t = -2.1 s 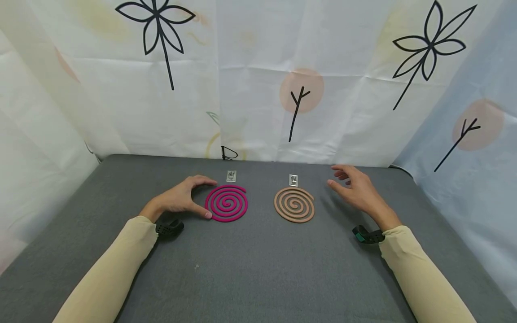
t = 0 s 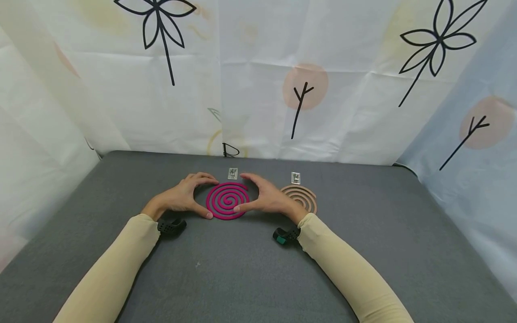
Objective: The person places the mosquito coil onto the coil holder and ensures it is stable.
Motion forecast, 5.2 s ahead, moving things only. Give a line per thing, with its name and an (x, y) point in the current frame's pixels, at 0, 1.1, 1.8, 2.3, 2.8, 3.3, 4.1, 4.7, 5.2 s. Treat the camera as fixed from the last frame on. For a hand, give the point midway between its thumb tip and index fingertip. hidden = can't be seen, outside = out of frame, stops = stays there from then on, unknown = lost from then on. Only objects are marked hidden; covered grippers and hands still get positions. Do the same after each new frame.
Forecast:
left hand: (214, 200) (214, 200) (214, 200) (215, 194) (215, 190) (215, 187) (216, 187) (215, 184) (216, 183)

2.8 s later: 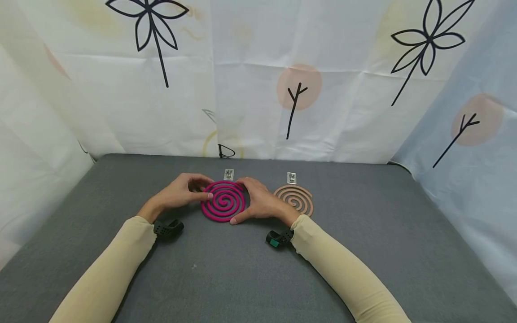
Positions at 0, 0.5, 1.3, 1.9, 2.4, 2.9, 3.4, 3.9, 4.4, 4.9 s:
pink spiral mosquito coil: (223, 201) (223, 201) (223, 199) (222, 197) (223, 196) (226, 193) (229, 188) (229, 187) (227, 183) (226, 172)
left hand: (211, 191) (211, 189) (212, 189) (211, 186) (212, 184) (215, 183) (218, 178) (218, 177) (216, 173) (211, 166)
right hand: (231, 201) (230, 201) (230, 195) (231, 186) (232, 185) (236, 181) (241, 177) (241, 177) (240, 177) (237, 169)

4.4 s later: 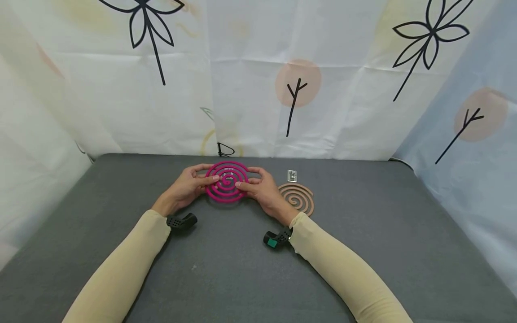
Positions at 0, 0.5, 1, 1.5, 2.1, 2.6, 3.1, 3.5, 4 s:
pink spiral mosquito coil: (227, 181) (225, 171) stops
right hand: (240, 176) (237, 167) stops

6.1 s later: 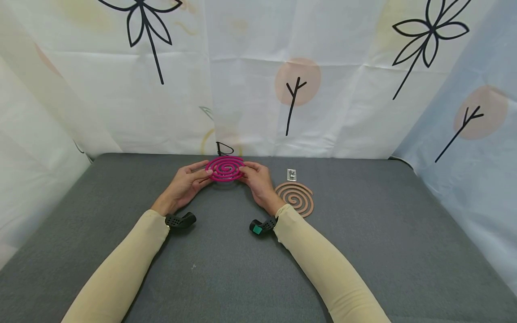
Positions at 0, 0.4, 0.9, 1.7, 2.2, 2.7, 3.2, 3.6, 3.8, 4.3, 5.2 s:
left hand: (208, 165) (207, 165) (207, 164) (207, 164) (206, 164) (205, 165) (206, 165) (206, 166) (205, 166) (204, 166) (197, 166)

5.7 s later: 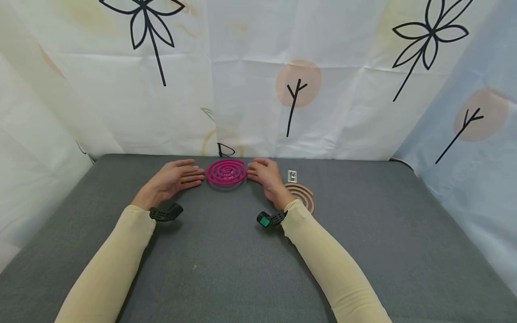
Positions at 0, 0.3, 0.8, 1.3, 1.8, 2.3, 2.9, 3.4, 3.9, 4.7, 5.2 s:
left hand: (191, 164) (189, 156) (207, 149) (234, 159) (246, 169) (251, 175) (264, 188) (284, 187) (283, 186) (280, 188) (280, 190)
right hand: (250, 162) (253, 158) (254, 148) (277, 157) (304, 181) (309, 189) (308, 192) (307, 193) stops

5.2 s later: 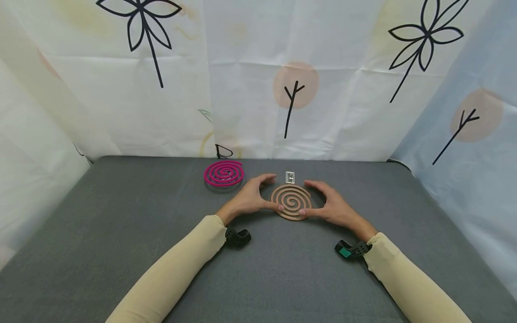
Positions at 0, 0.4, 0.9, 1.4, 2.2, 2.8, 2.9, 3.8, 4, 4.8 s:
tan spiral mosquito coil: (291, 202) (291, 202) (291, 203) (292, 202) (292, 200) (292, 197) (292, 195) (294, 190) (296, 184) (291, 172)
left hand: (278, 192) (279, 197) (279, 200) (280, 200) (280, 191) (278, 187) (278, 186) (280, 180) (280, 174) (276, 167)
right hand: (302, 197) (301, 200) (300, 202) (301, 201) (301, 200) (305, 188) (305, 187) (309, 185) (310, 180) (307, 171)

